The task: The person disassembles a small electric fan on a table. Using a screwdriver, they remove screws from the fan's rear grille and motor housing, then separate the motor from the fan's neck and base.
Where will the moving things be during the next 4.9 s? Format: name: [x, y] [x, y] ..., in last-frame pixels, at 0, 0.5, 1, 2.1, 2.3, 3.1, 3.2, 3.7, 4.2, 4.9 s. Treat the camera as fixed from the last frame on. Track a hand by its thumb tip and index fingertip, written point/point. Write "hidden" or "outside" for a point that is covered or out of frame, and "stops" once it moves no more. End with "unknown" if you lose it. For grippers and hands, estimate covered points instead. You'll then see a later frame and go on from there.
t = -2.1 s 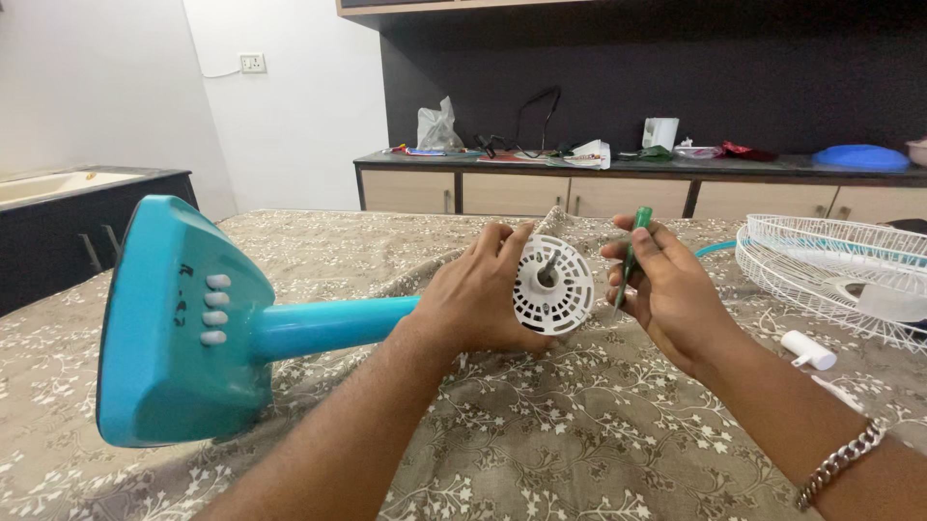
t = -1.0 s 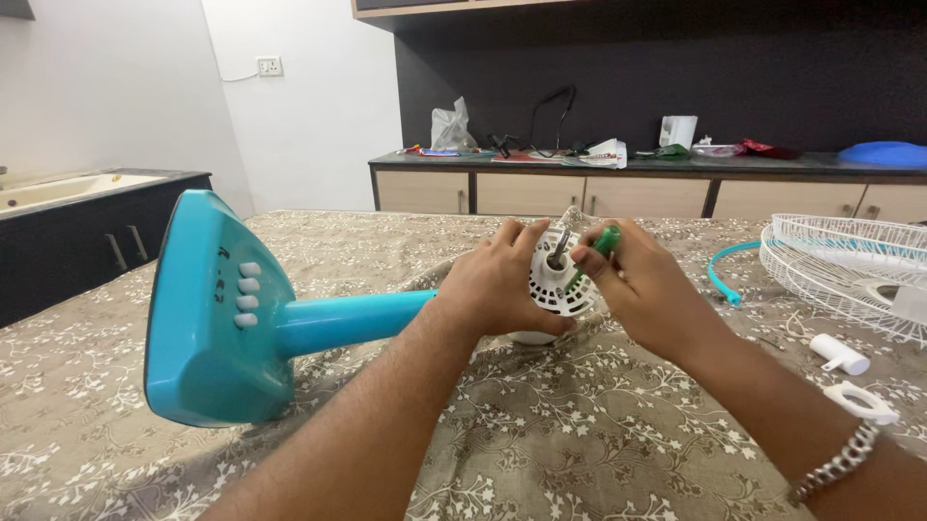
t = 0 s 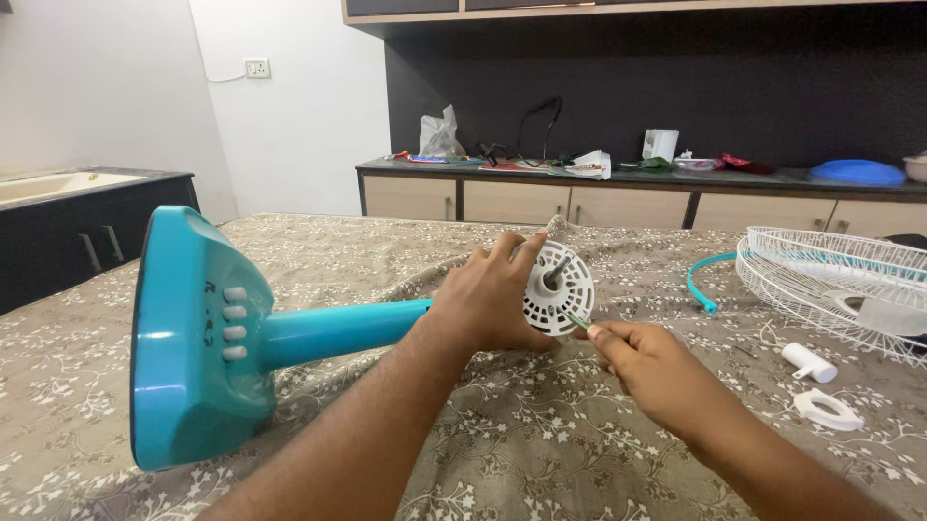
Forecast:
green-handled screwdriver: [585, 326] [580, 343] [576, 355] [589, 369] [578, 369] [593, 384] [592, 382] [588, 368] [585, 352] [592, 360]
round white slotted motor cover: [555, 288] [556, 301] [562, 314] [555, 297] [557, 302] [561, 311] [561, 310] [551, 300] [555, 301] [560, 306]
left hand: [554, 357]/[537, 229] [563, 368]/[544, 243] [561, 373]/[556, 257] [560, 360]/[541, 242] [547, 366]/[545, 244] [545, 379]/[550, 260] [545, 373]/[551, 255] [549, 358]/[538, 249] [541, 363]/[546, 247] [530, 364]/[546, 258]
right hand: [594, 331]/[580, 349] [585, 350]/[571, 359] [589, 354]/[565, 354] [562, 344]/[560, 364] [571, 346]/[554, 359] [564, 347]/[573, 351] [563, 347]/[561, 350] [551, 331]/[557, 351] [556, 332]/[537, 350] [567, 340]/[550, 346]

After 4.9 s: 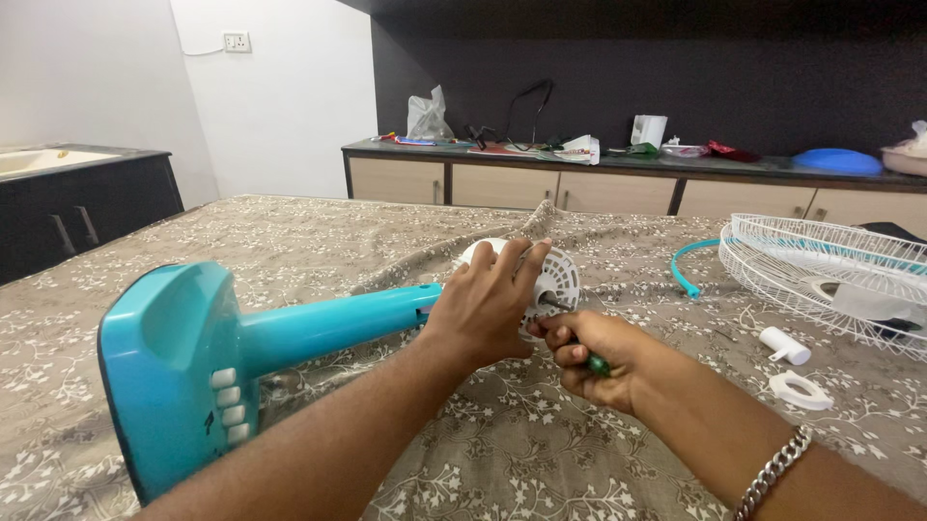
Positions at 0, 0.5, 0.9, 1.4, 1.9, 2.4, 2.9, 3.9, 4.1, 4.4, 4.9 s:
green-handled screwdriver: [578, 346] [557, 331] [587, 364] [599, 349] [585, 355] [587, 361] [584, 366] [577, 363] [571, 362] [576, 357] [569, 371]
left hand: [518, 350]/[535, 245] [526, 345]/[534, 236] [531, 349]/[528, 231] [539, 351]/[517, 226] [552, 356]/[527, 237] [552, 363]/[533, 236] [549, 364]/[541, 246] [534, 357]/[531, 240] [537, 356]/[528, 244] [529, 357]/[533, 247] [538, 353]/[530, 245]
right hand: [555, 327]/[538, 332] [539, 329]/[547, 349] [580, 332]/[560, 339] [577, 313]/[569, 324] [557, 322]/[569, 331] [563, 329]/[568, 335] [553, 342]/[579, 349] [555, 336]/[540, 333] [551, 338]/[546, 333] [547, 334]/[545, 333] [546, 332]/[533, 353]

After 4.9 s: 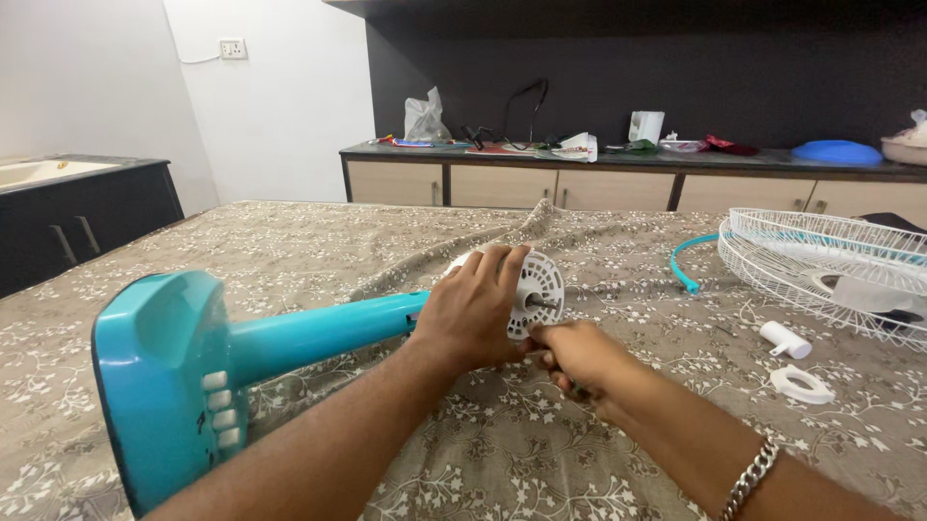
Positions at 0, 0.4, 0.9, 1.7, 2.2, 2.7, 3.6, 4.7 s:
green-handled screwdriver: [562, 369] [568, 370] [577, 372] [573, 367] [570, 364] [553, 354] [581, 357] [587, 325]
round white slotted motor cover: [532, 297] [530, 299] [537, 302] [531, 299] [536, 305] [536, 300] [544, 276] [518, 326]
left hand: [530, 352]/[518, 245] [531, 357]/[514, 248] [521, 363]/[521, 249] [523, 346]/[522, 245] [518, 364]/[524, 253] [525, 360]/[523, 251] [547, 354]/[513, 217] [505, 379]/[524, 284]
right hand: [538, 331]/[526, 352] [530, 336]/[535, 364] [555, 343]/[542, 336] [540, 342]/[552, 357] [559, 343]/[540, 340] [547, 339]/[544, 356] [574, 321]/[553, 337] [547, 328]/[563, 336]

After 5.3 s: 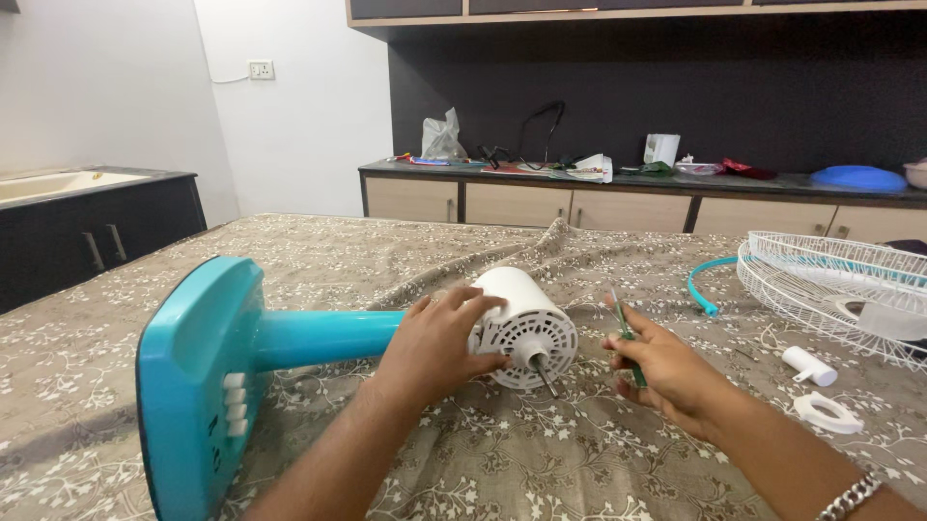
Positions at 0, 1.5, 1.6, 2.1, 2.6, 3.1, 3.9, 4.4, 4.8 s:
teal table fan body: [330, 337] [340, 325] [341, 322] [343, 320] [344, 320] [344, 320] [342, 324] [344, 313] [349, 311]
green-handled screwdriver: [629, 340] [582, 289] [572, 290] [593, 279] [673, 322] [613, 341] [601, 352] [602, 335] [598, 343]
round white slotted motor cover: [533, 349] [534, 352] [536, 351] [541, 355] [541, 354] [534, 364] [532, 359] [539, 335] [547, 327]
left hand: [507, 367]/[501, 303] [543, 338]/[534, 295] [546, 340]/[532, 296] [556, 364]/[532, 291] [534, 346]/[532, 320] [528, 377]/[524, 363] [474, 374]/[507, 302] [483, 348]/[497, 284] [490, 340]/[501, 275]
right hand: [618, 341]/[618, 311] [585, 253]/[585, 263] [565, 260]/[573, 268] [599, 225]/[595, 263] [678, 268]/[678, 292] [581, 363]/[571, 329] [566, 351]/[574, 357] [572, 322]/[578, 336] [570, 328]/[582, 337]

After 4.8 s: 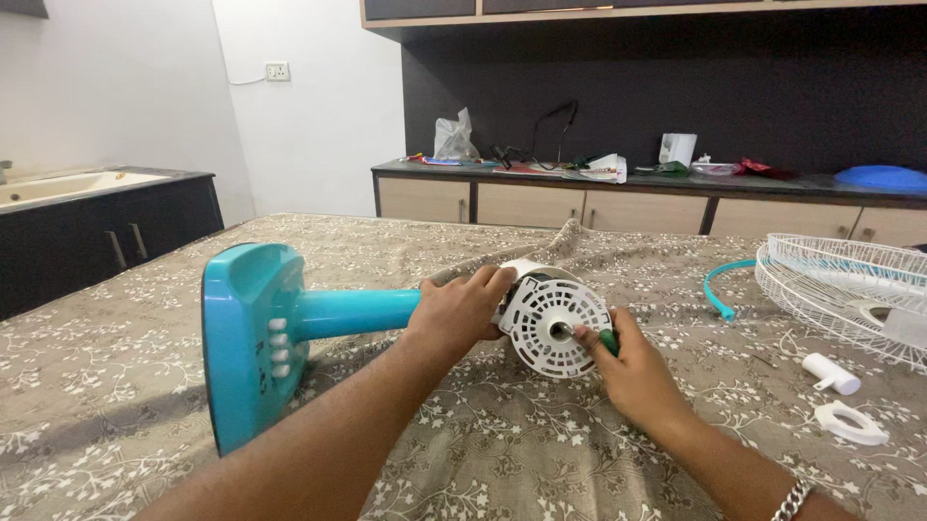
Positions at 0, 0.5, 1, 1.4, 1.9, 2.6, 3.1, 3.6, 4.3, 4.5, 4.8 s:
green-handled screwdriver: [610, 343] [631, 346] [688, 332] [639, 351] [611, 361] [637, 357] [588, 434] [587, 435] [789, 365] [791, 366] [788, 378]
round white slotted motor cover: [558, 327] [568, 342] [614, 305] [577, 334] [573, 343] [552, 334] [564, 351] stops
left hand: [499, 340]/[511, 274] [500, 337]/[507, 281] [493, 341]/[507, 273] [550, 347]/[551, 342] [553, 367]/[548, 358] [539, 359]/[535, 352] [539, 356]/[533, 340] stops
right hand: [581, 328]/[593, 337] [597, 339]/[603, 322] [646, 303]/[640, 318] [601, 338]/[598, 334] [584, 364]/[591, 332] [585, 355]/[609, 353] [565, 480]/[572, 446] [572, 454]/[581, 445] [762, 379]/[767, 378] [755, 391]/[748, 376] [747, 395]/[752, 390]

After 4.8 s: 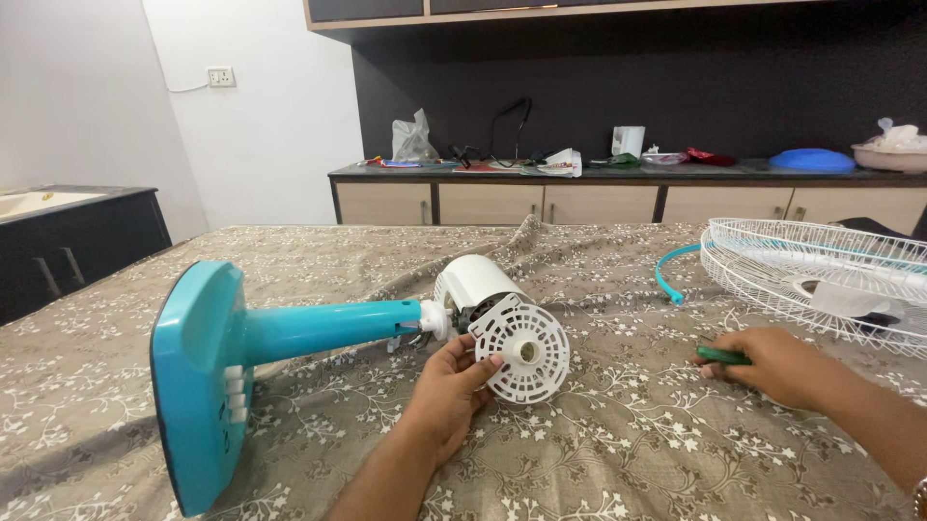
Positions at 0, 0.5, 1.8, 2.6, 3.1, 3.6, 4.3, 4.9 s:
teal table fan body: [319, 329] [319, 329] [319, 329] [314, 327] [317, 329] [317, 312] [300, 298] [316, 292]
green-handled screwdriver: [730, 357] [627, 348] [895, 181] [649, 356] [648, 362] [654, 383] hidden hidden
round white slotted motor cover: [523, 350] [535, 354] [837, 267] [837, 267] [837, 267] [837, 267] hidden hidden
left hand: [498, 356]/[493, 338] [503, 360]/[493, 334] [426, 333]/[418, 343] [394, 297]/[434, 313] [402, 292]/[438, 303] [406, 294]/[433, 313] [367, 284]/[403, 302] [373, 279]/[408, 294]
right hand: [696, 376]/[701, 370] [591, 361]/[579, 346] [841, 187]/[859, 208] [640, 367]/[629, 358] [636, 373]/[631, 359] [575, 298]/[592, 293] [544, 285]/[529, 294] [531, 382]/[540, 375]

